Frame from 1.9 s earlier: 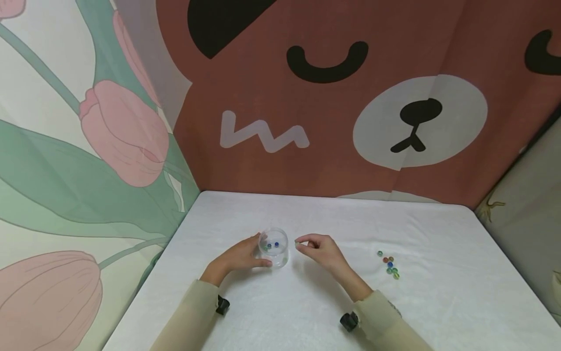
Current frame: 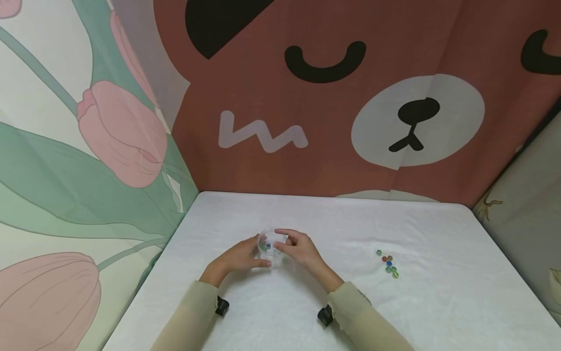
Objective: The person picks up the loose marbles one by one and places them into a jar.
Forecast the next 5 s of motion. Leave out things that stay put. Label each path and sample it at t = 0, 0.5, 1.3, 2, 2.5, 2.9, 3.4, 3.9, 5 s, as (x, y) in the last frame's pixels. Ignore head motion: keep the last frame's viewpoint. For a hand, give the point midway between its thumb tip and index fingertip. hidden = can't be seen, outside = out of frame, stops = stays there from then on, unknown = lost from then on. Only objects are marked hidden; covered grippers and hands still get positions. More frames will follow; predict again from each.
right hand: (277, 238) (281, 240) (299, 242) (316, 246) (333, 250) (349, 250) (367, 253) (384, 257) (394, 259)

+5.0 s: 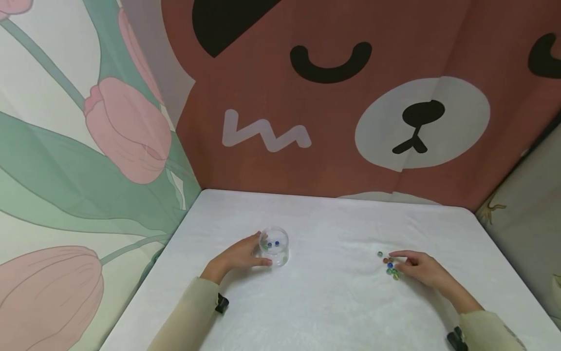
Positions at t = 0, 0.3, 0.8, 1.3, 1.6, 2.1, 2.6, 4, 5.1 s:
glass marble with orange swirl: (390, 259) (390, 259) (390, 259) (390, 259) (391, 259) (386, 258) (378, 257) (344, 250) (316, 248)
right hand: (395, 261) (394, 261) (394, 262) (395, 262) (395, 262) (388, 260) (379, 258) (346, 252) (317, 250)

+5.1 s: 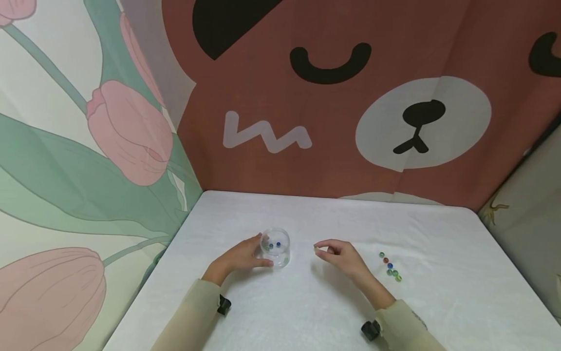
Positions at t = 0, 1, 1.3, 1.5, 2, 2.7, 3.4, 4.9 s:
glass marble with orange swirl: (316, 249) (289, 243) (283, 242) (281, 242) hidden hidden (275, 246) (275, 246)
right hand: (317, 250) (290, 244) (285, 243) (282, 243) (279, 241) (281, 239) (298, 244) (361, 253)

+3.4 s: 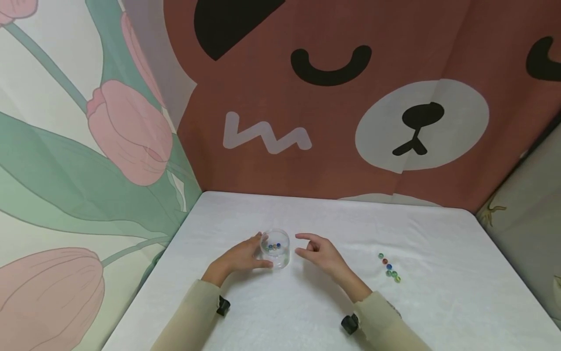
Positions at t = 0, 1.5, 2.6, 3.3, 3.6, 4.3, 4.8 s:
right hand: (298, 245) (360, 254) (383, 266) (395, 272) stops

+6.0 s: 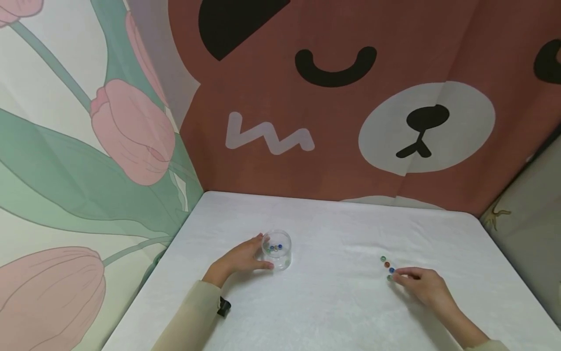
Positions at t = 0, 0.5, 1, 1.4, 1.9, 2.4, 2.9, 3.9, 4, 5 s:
yellow-green glass marble: (394, 276) (383, 269) (372, 266) (364, 265) (355, 262) (346, 258) (334, 254) (314, 246) (311, 246) (294, 238)
right hand: (397, 274) (384, 270) (374, 267) (365, 265) (357, 263) (348, 259) (336, 254) (315, 247) (314, 246) (295, 238)

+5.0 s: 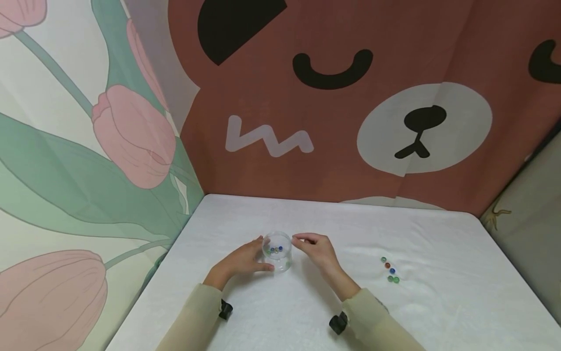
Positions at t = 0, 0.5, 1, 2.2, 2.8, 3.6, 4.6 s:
yellow-green glass marble: (294, 239) (283, 237) (280, 238) hidden (286, 251) stops
right hand: (295, 239) (284, 238) (280, 238) (289, 238) (311, 244) (345, 253) (375, 262)

